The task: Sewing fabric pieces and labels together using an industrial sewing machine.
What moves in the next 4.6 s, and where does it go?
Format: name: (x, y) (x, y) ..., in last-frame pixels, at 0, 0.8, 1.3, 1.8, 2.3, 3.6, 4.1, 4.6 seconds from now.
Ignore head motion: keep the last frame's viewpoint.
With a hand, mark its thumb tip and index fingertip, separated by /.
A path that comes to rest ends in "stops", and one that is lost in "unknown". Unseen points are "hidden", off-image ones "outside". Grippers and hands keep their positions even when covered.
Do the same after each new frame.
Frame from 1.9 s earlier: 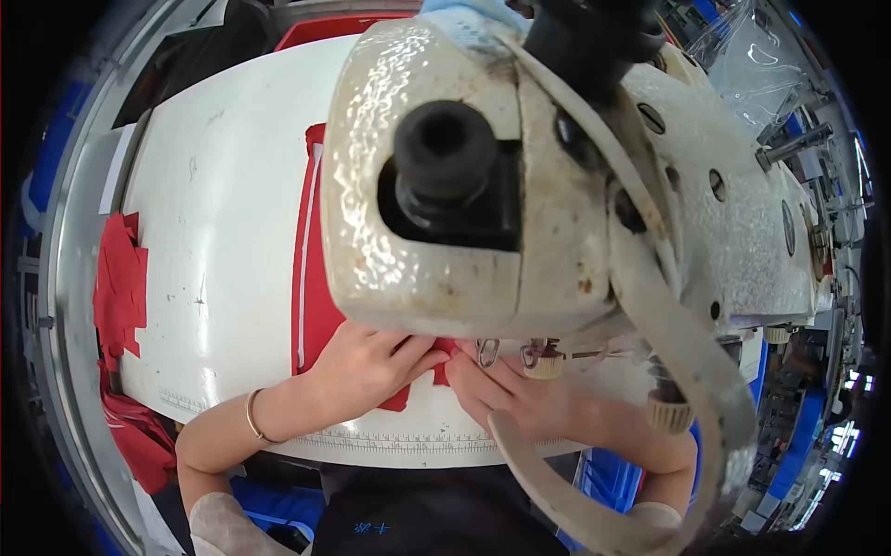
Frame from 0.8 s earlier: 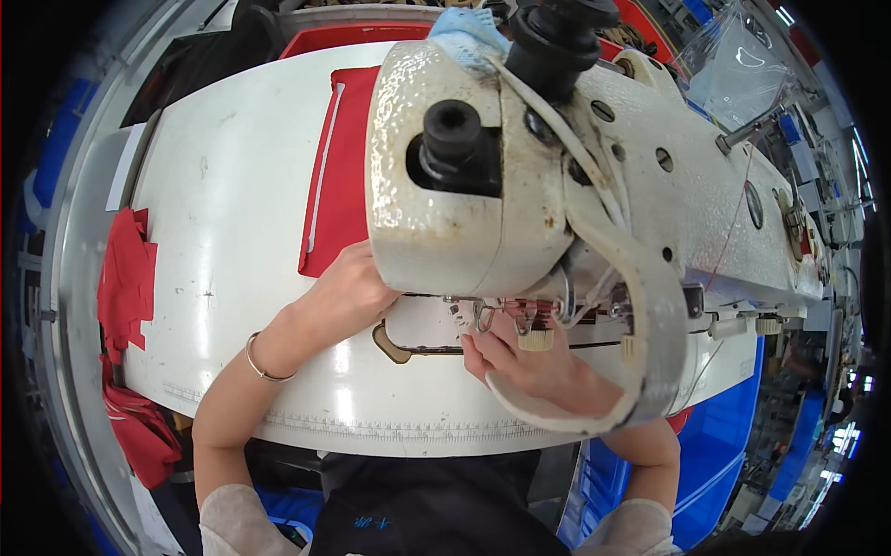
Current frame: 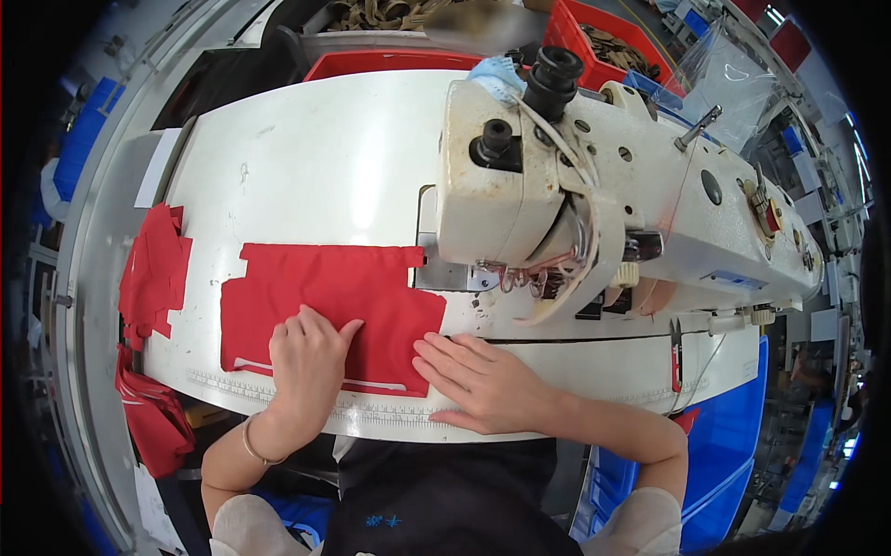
red fabric pouch with white trim: (334, 309) (345, 319) (344, 317) (344, 317) (347, 309) (343, 290) (356, 281) (364, 293)
left hand: (339, 321)/(313, 301) (448, 306)/(441, 282) (451, 310)/(437, 292) (452, 305)/(435, 294) (451, 303)/(439, 289) (428, 305)/(438, 297) (439, 363)/(435, 345) (429, 358)/(440, 339)
right hand: (434, 416)/(424, 365) (482, 362)/(462, 332) (482, 354)/(459, 337) (484, 354)/(457, 332) (480, 351)/(462, 325) (492, 356)/(483, 347) (468, 358)/(455, 342) (466, 352)/(462, 334)

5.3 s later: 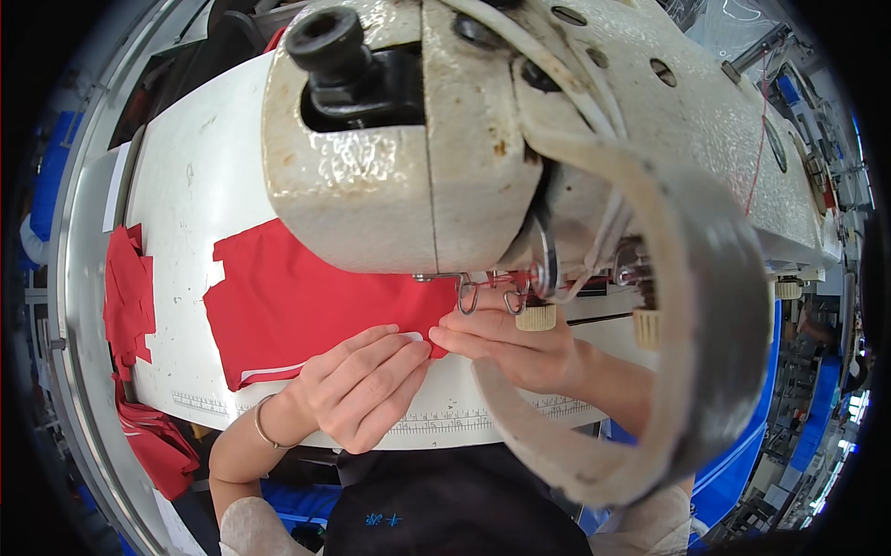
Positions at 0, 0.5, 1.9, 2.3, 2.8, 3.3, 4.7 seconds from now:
red fabric pouch with white trim: (327, 299) (327, 296) (278, 249) (280, 238) (278, 242) (304, 217) (275, 406)
left hand: (400, 376)/(412, 355) (414, 379)/(426, 366) (389, 316)/(420, 288) (390, 306)/(422, 279) (388, 279)/(414, 265) (393, 277)/(423, 250) (339, 412)/(322, 372)
right hand: (479, 359)/(467, 346) (488, 387)/(485, 379) (479, 318)/(467, 292) (489, 294)/(488, 279) (490, 293)/(494, 281) (518, 286)/(500, 266) (276, 501)/(239, 485)

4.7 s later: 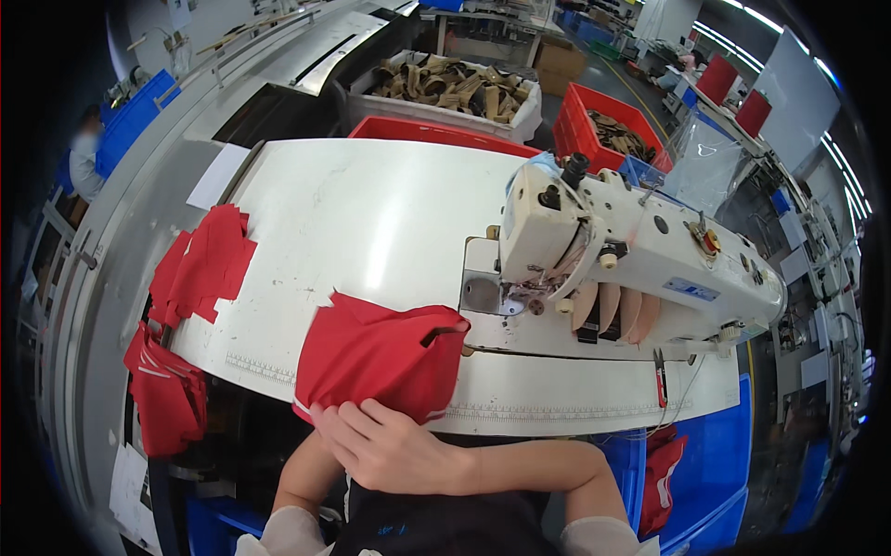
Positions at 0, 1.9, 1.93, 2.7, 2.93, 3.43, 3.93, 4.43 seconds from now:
red fabric pouch with white trim: (381, 359) (360, 276) (365, 279) (436, 350) (441, 331) (441, 324) (425, 299) (420, 251)
left hand: (417, 384)/(418, 350) (443, 315)/(440, 315) (449, 324)/(445, 325) (481, 317)/(494, 306) (478, 306)/(492, 289) (482, 297)/(494, 279) (468, 360)/(490, 338) (468, 316)/(482, 309)
right hand: (341, 441)/(322, 410) (426, 370)/(434, 343) (435, 382)/(438, 356) (497, 391)/(494, 369) (513, 365)/(503, 346) (508, 362)/(505, 343) (511, 375)/(501, 353) (520, 345)/(514, 330)

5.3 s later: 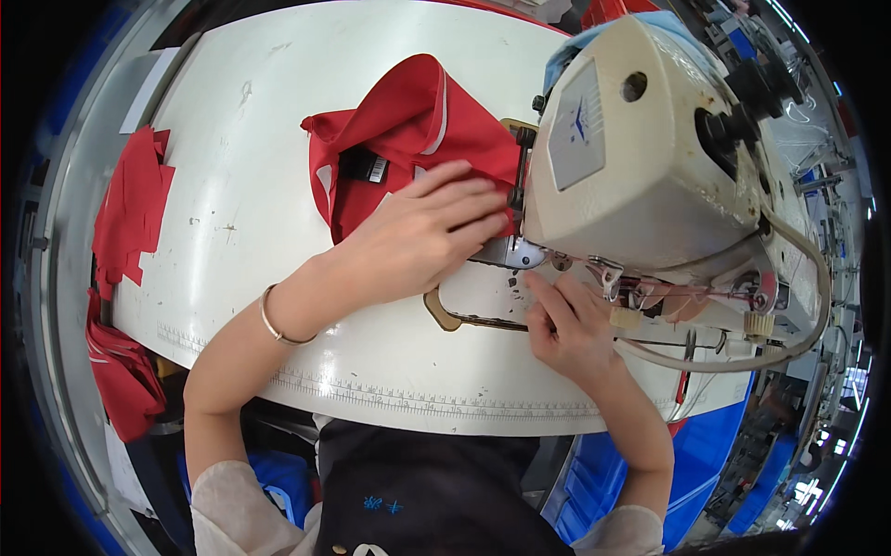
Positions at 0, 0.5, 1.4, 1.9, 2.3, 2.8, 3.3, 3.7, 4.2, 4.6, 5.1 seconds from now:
red fabric pouch with white trim: (406, 146) (325, 149) (424, 437) (443, 478) (453, 467) (438, 526) (437, 486) (434, 495) (297, 384) (389, 315) (411, 297)
left hand: (465, 251)/(498, 207) (262, 249)/(270, 218) (267, 398)/(204, 336) (413, 447)/(399, 426) (412, 482)/(418, 470) (415, 504)/(395, 492) (403, 462)/(401, 444) (398, 464)/(398, 445) (370, 284)/(374, 275) (471, 280)/(468, 272) (486, 229)/(510, 221)
right hand: (550, 302)/(531, 276) (494, 363)/(475, 340) (496, 395)/(498, 340) (481, 494)/(507, 463) (487, 491)/(483, 481) (476, 512)/(498, 500) (482, 481)/(506, 450) (506, 479)/(513, 473) (404, 416)/(414, 406) (479, 371)/(472, 344) (500, 353)/(495, 330)

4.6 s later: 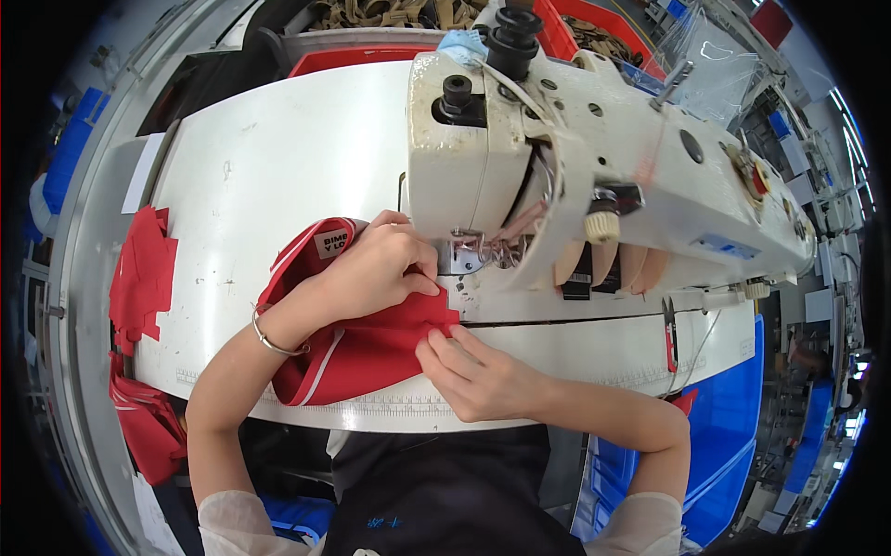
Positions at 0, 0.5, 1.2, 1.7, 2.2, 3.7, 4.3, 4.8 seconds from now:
red fabric pouch with white trim: (362, 334) (376, 314) (374, 300) (359, 259) (342, 195) (298, 371) (686, 437) hidden
left hand: (428, 293)/(423, 286) (429, 247)/(446, 235) (427, 227)/(441, 215) (416, 330)/(444, 301) (421, 273)/(436, 259) (206, 377)/(216, 326) (361, 371)/(368, 352) (288, 325)/(286, 328)
right hand: (451, 372)/(438, 347) (468, 354)/(458, 333) (472, 344)/(452, 317) (486, 340)/(473, 317) (491, 307)/(488, 296) (353, 384)/(351, 376) (666, 456)/(683, 427) (579, 407)/(582, 401)

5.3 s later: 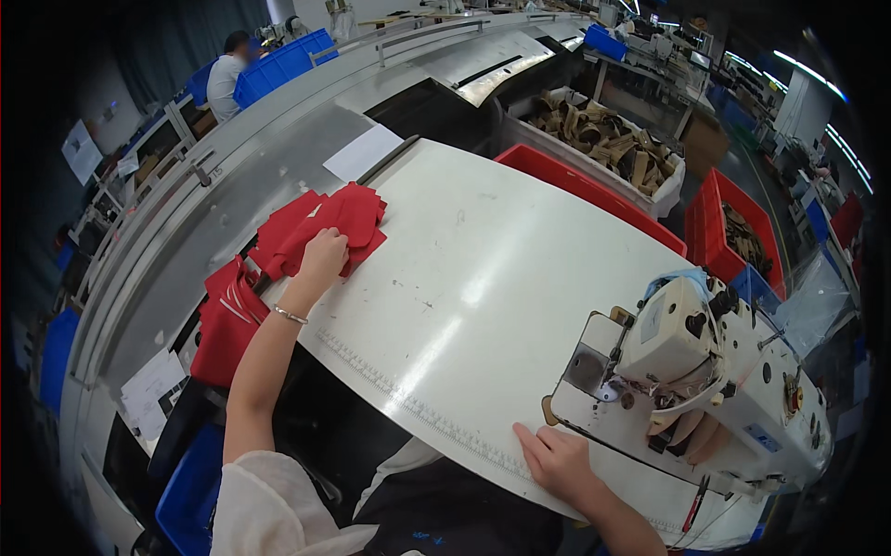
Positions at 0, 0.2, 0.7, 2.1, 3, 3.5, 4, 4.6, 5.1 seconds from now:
red fabric panel with white brand label: (348, 220) (351, 214) (462, 372) (471, 387) (492, 345) hidden hidden hidden hidden
red fabric panel with white stripe: hidden hidden hidden (240, 319) (457, 407) (486, 411) (495, 415) stops
left hand: (348, 248)/(344, 244) (339, 238)/(336, 236) (462, 417)/(482, 391) (229, 314)/(231, 308) (422, 335)/(419, 326) (543, 410)/(543, 402) (559, 416)/(565, 414) (560, 398)/(562, 396) (563, 418)/(571, 407)
right hand: (528, 444)/(519, 429) (528, 446)/(519, 430) (533, 415)/(520, 400) (516, 464)/(511, 444) (548, 405)/(560, 404) (554, 425)/(558, 419) (554, 439)/(559, 420) (566, 429)/(561, 425) (569, 420)/(562, 430)

